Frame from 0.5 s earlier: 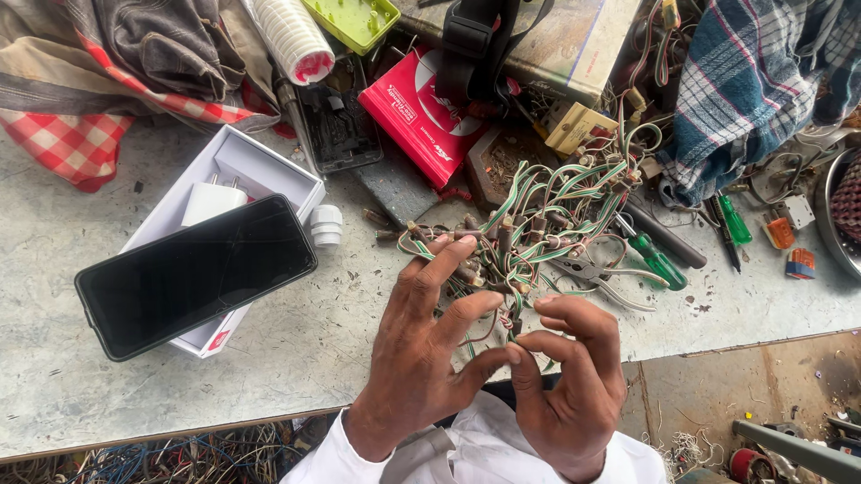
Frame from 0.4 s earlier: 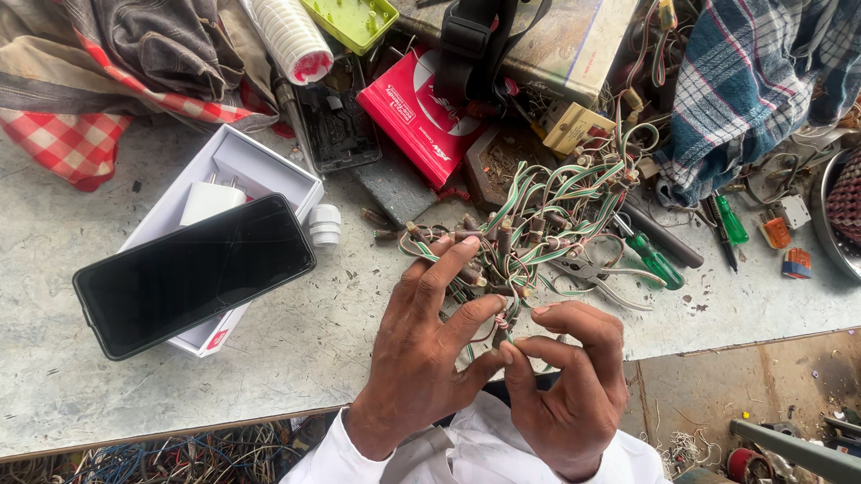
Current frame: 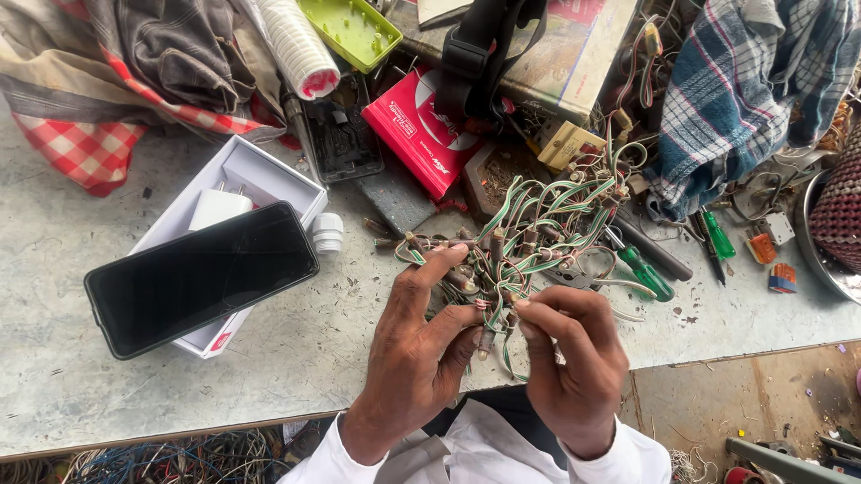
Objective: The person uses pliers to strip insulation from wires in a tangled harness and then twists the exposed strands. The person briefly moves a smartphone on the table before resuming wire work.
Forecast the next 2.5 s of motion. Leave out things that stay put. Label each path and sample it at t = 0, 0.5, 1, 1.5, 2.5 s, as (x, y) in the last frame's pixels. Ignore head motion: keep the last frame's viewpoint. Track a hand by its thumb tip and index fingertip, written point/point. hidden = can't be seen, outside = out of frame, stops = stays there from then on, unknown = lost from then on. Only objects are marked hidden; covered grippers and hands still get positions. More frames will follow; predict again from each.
left hand: (487, 333)/(481, 310) (487, 324)/(463, 312) (483, 324)/(461, 313) (485, 320)/(463, 311) (487, 334)/(479, 306)
right hand: (519, 312)/(523, 301) (510, 320)/(511, 306) (589, 283)/(601, 282) (563, 219)/(566, 215) (495, 315)/(481, 286)

